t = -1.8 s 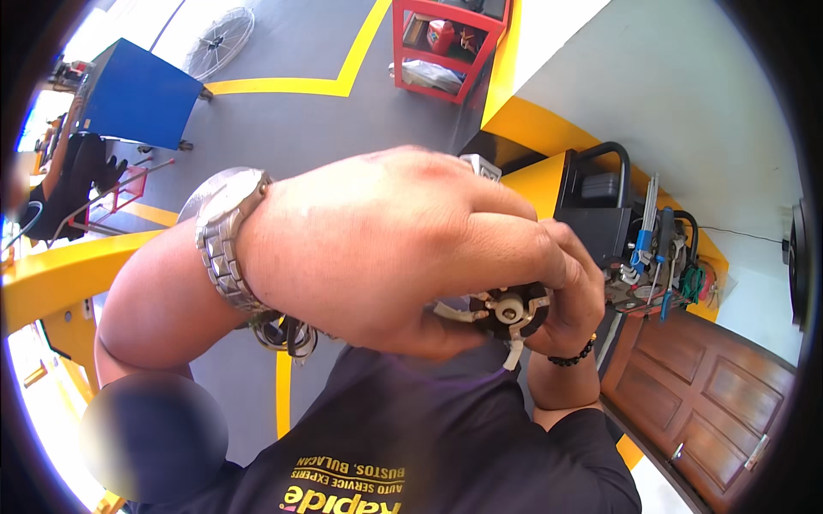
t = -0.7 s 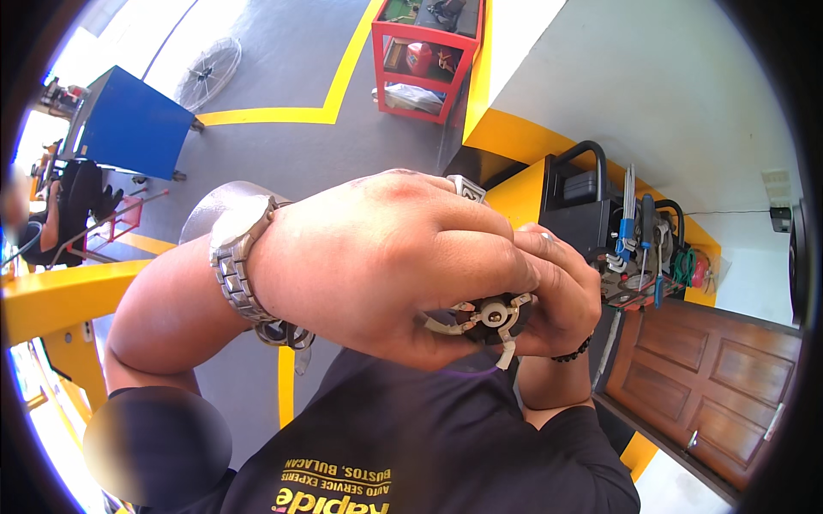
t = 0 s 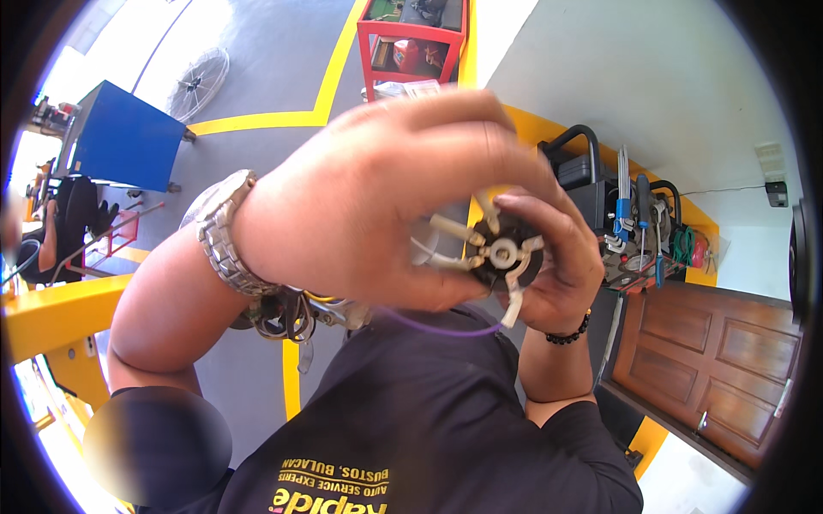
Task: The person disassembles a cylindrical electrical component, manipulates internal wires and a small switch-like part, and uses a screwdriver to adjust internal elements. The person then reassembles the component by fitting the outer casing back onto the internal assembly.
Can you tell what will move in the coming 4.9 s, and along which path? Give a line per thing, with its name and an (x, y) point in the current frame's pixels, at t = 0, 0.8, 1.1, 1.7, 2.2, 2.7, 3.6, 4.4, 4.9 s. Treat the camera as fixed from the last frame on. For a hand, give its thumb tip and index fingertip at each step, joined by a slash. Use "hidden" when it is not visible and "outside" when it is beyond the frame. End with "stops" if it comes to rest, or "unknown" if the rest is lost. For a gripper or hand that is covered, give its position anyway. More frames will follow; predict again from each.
black rotary switch with wires: (504, 253) (496, 259) (487, 296) (490, 319) (485, 319) (476, 315) (483, 319) (503, 311) (494, 296)
left hand: (463, 272)/(523, 201) (435, 284)/(496, 214) (441, 306)/(506, 256) (452, 320)/(519, 277) (448, 330)/(518, 289) (449, 325)/(507, 285) (453, 332)/(493, 278) (460, 312)/(499, 266) (460, 307)/(494, 254)
right hand: (485, 278)/(503, 202) (472, 287)/(493, 213) (453, 317)/(472, 240) (447, 304)/(493, 254) (472, 313)/(477, 260) (467, 324)/(469, 262) (444, 286)/(495, 262) (445, 279)/(519, 253) (445, 279)/(502, 240)

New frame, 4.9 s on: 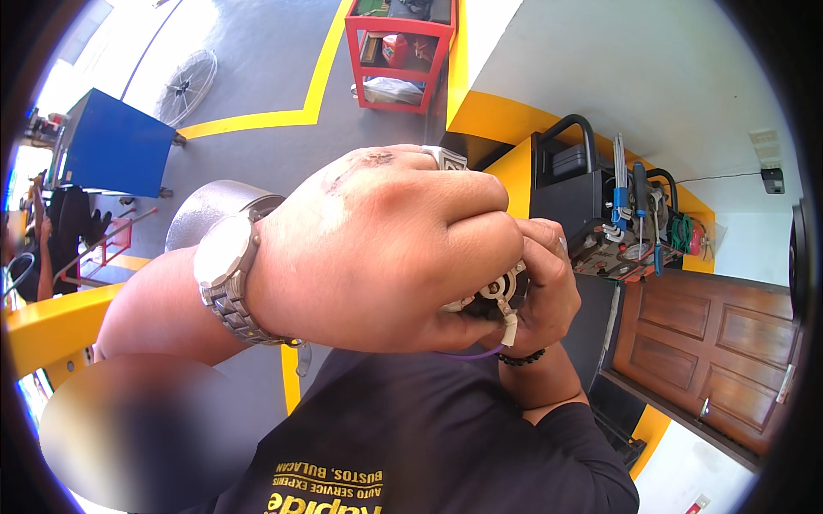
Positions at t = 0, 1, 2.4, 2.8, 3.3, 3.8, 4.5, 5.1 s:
black rotary switch with wires: (498, 290) (504, 317) (485, 319) (489, 334) (500, 344) (503, 367) (513, 347) (520, 331)
left hand: (463, 303)/(497, 247) (462, 317)/(517, 265) (458, 333)/(520, 288) (460, 339)/(529, 293) (472, 357)/(545, 314) (467, 374)/(527, 333) (473, 344)/(517, 330) (448, 330)/(491, 267)
right hand: (445, 274)/(504, 232) (443, 303)/(499, 231) (460, 319)/(468, 260) (455, 312)/(487, 259) (488, 349)/(494, 262) (498, 354)/(494, 277) (538, 352)/(497, 258) (556, 225)/(450, 254)

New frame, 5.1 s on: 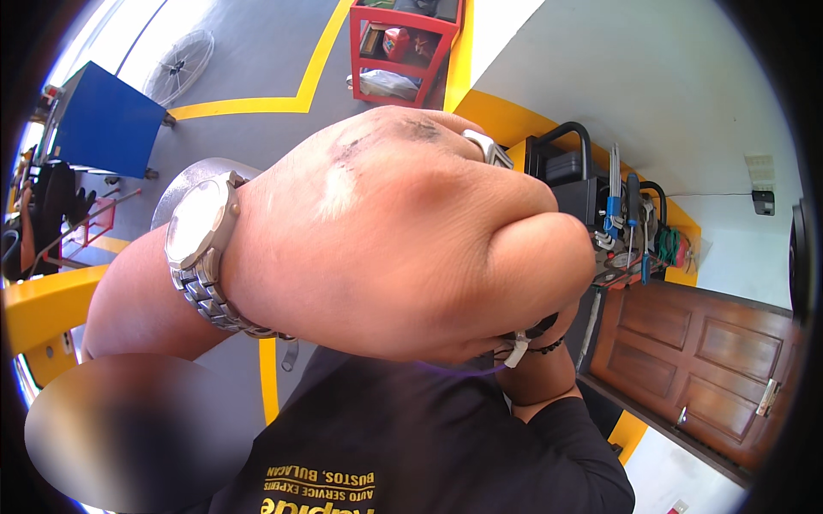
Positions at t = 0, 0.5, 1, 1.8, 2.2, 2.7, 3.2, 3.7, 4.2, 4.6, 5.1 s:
black rotary switch with wires: (530, 330) (456, 272) (431, 245) (415, 228) (413, 227) (405, 227) (406, 229) (403, 232) (396, 229) (410, 236) (462, 227)
left hand: (456, 327)/(509, 265) (421, 282)/(481, 216) (407, 281)/(444, 210) (390, 273)/(425, 195) (393, 269)/(425, 193) (389, 272)/(417, 193) (391, 274)/(420, 192) (387, 279)/(416, 195) (369, 268)/(408, 193) (387, 276)/(427, 202) (438, 259)/(451, 196)
right hand: (568, 228)/(458, 249) (507, 203)/(439, 207) (628, 247)/(630, 246) (608, 223)/(611, 218) (609, 220)/(609, 221) (602, 218)/(610, 221) (604, 218)/(611, 221) (596, 213)/(608, 221) (603, 200)/(608, 222) (608, 205)/(610, 222) (607, 200)/(615, 214)

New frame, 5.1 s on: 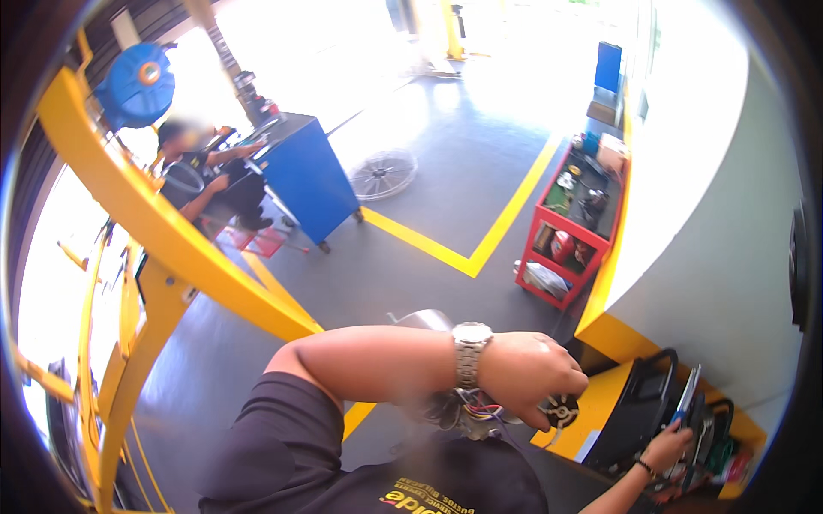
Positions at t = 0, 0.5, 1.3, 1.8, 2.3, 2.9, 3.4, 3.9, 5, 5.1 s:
black rotary switch with wires: (561, 410) (565, 412) (542, 401) (532, 399) stops
left hand: (541, 423)/(562, 392) (544, 428)/(564, 396) (521, 419)/(557, 386) (509, 415)/(548, 382) (509, 415)/(550, 383) (502, 415)/(543, 384) (504, 412)/(544, 382) (508, 413)/(549, 385) (504, 412)/(544, 380) (504, 412)/(544, 380)
right hand: (681, 419)/(684, 432) (686, 422)/(683, 442) (671, 432)/(682, 440) (673, 436)/(680, 432) (675, 424)/(675, 437) (675, 424)/(677, 434) (674, 424)/(675, 432) (675, 422)/(679, 431) (685, 426)/(677, 437) (687, 424)/(677, 436)

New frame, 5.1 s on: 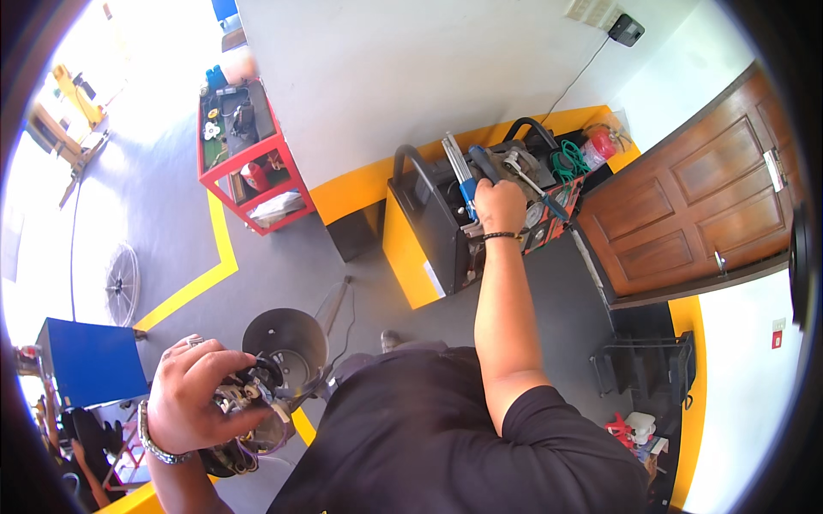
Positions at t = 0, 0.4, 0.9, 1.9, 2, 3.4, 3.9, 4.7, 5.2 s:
black rotary switch with wires: (255, 385) (255, 388) (251, 382) (238, 378) (239, 379) (254, 376) stops
left hand: (262, 414)/(243, 364) (259, 415)/(241, 365) (256, 409)/(235, 360) (249, 403)/(228, 354) (251, 401)/(230, 355) (261, 404)/(243, 354) (257, 404)/(240, 354) (261, 404)/(242, 355) (266, 403)/(249, 354)
right hand: (489, 180)/(493, 195) (499, 207)/(495, 194) (492, 229)/(491, 202) (469, 243)/(486, 212) (470, 242)/(489, 218) (482, 229)/(494, 237) (491, 226)/(490, 230) (495, 229)/(493, 231) (509, 248)/(506, 242)

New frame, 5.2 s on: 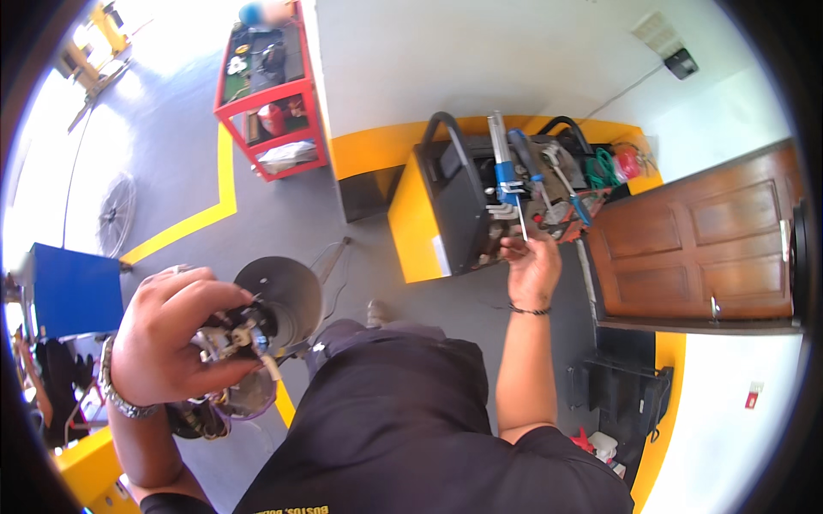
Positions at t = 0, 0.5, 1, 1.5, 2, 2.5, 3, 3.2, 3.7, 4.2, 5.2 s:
black rotary switch with wires: (246, 332) (279, 330) (283, 327) (292, 341) (291, 346) (289, 350) (290, 355) (294, 358) (292, 349) (293, 348) (283, 336)
thin silver hex key: (522, 221) (471, 310) (304, 334) (322, 362) (331, 364) (325, 355) (333, 356) (344, 377) (335, 400) (341, 386) (341, 379)
left hand: (251, 364)/(241, 303) (273, 358)/(263, 305) (269, 352)/(255, 308) (271, 358)/(257, 318) (271, 361)/(254, 327) (273, 357)/(259, 329) (270, 370)/(263, 335) (274, 374)/(266, 339) (271, 367)/(257, 334) (273, 367)/(258, 335) (268, 358)/(260, 323)
right hand: (531, 240)/(529, 233) (561, 356)/(558, 336) (367, 375)/(335, 370) (318, 361)/(285, 353) (320, 357)/(293, 354) (302, 340)/(286, 332) (308, 346)/(296, 339) (323, 358)/(307, 357) (328, 393)/(327, 393) (319, 373)/(309, 372) (311, 369)/(308, 359)

